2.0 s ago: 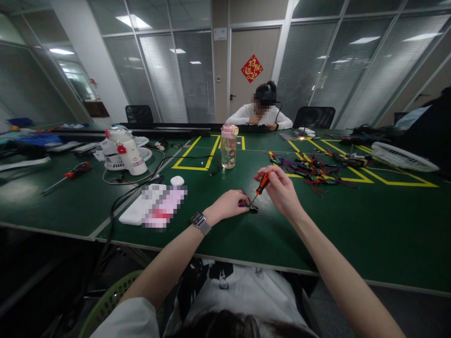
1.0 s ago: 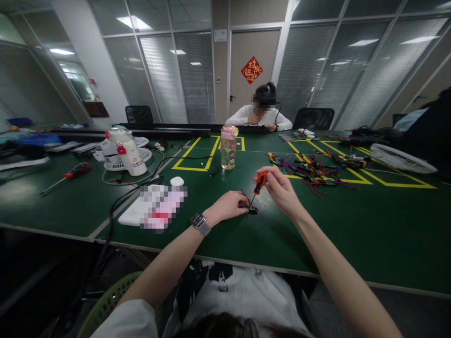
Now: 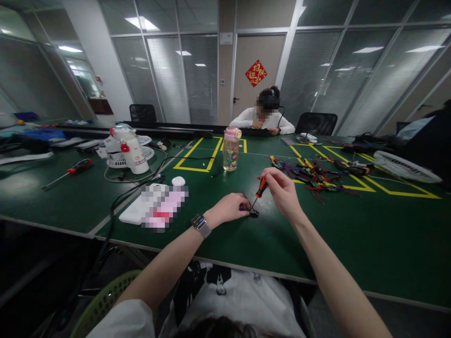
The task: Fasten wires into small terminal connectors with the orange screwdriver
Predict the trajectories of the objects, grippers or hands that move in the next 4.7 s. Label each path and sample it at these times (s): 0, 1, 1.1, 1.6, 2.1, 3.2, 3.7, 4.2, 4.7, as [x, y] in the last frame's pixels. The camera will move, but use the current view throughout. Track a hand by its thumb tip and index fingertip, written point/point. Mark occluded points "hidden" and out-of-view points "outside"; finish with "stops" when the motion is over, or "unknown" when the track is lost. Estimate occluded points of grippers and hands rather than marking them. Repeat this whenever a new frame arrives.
left hand: [250, 214]/[250, 212] [229, 188]/[221, 186] [228, 187]/[220, 185] [226, 186]/[219, 185] [226, 186]/[218, 185] [251, 215]/[249, 212] stops

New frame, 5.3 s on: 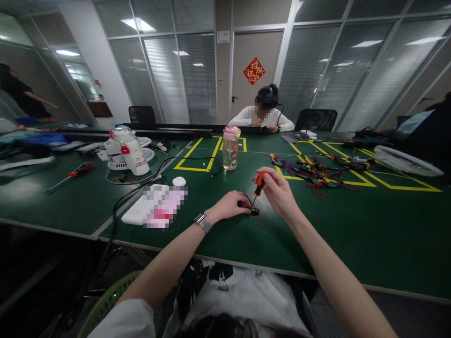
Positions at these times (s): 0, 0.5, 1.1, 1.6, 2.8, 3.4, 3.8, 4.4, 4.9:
right hand: [263, 175]/[257, 173] [264, 176]/[260, 176] [266, 174]/[261, 174] [270, 172]/[265, 173] stops

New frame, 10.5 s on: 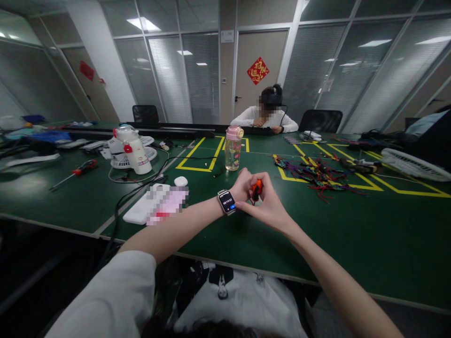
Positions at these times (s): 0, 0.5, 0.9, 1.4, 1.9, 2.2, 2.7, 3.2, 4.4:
orange and black screwdriver: [256, 192] [258, 192] [259, 192] [262, 191] [263, 191] [263, 190] [263, 189] [264, 189] [261, 190]
right hand: [235, 202]/[251, 187] [255, 182]/[252, 185] [262, 178]/[255, 178] [268, 176]/[262, 176] [267, 179]/[264, 180] [270, 175]/[264, 175] [271, 174]/[264, 172] [271, 174]/[265, 171] [270, 174]/[262, 173]

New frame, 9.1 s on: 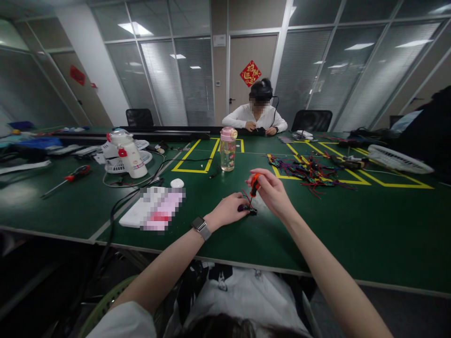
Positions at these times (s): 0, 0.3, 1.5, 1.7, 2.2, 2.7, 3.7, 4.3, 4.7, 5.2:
right hand: [257, 176]/[251, 174] [262, 173]/[258, 176] [267, 172]/[260, 174] [262, 175]/[259, 173] [262, 176]/[258, 175] [266, 174]/[262, 174] [268, 172]/[262, 173] [267, 173]/[262, 173] stops

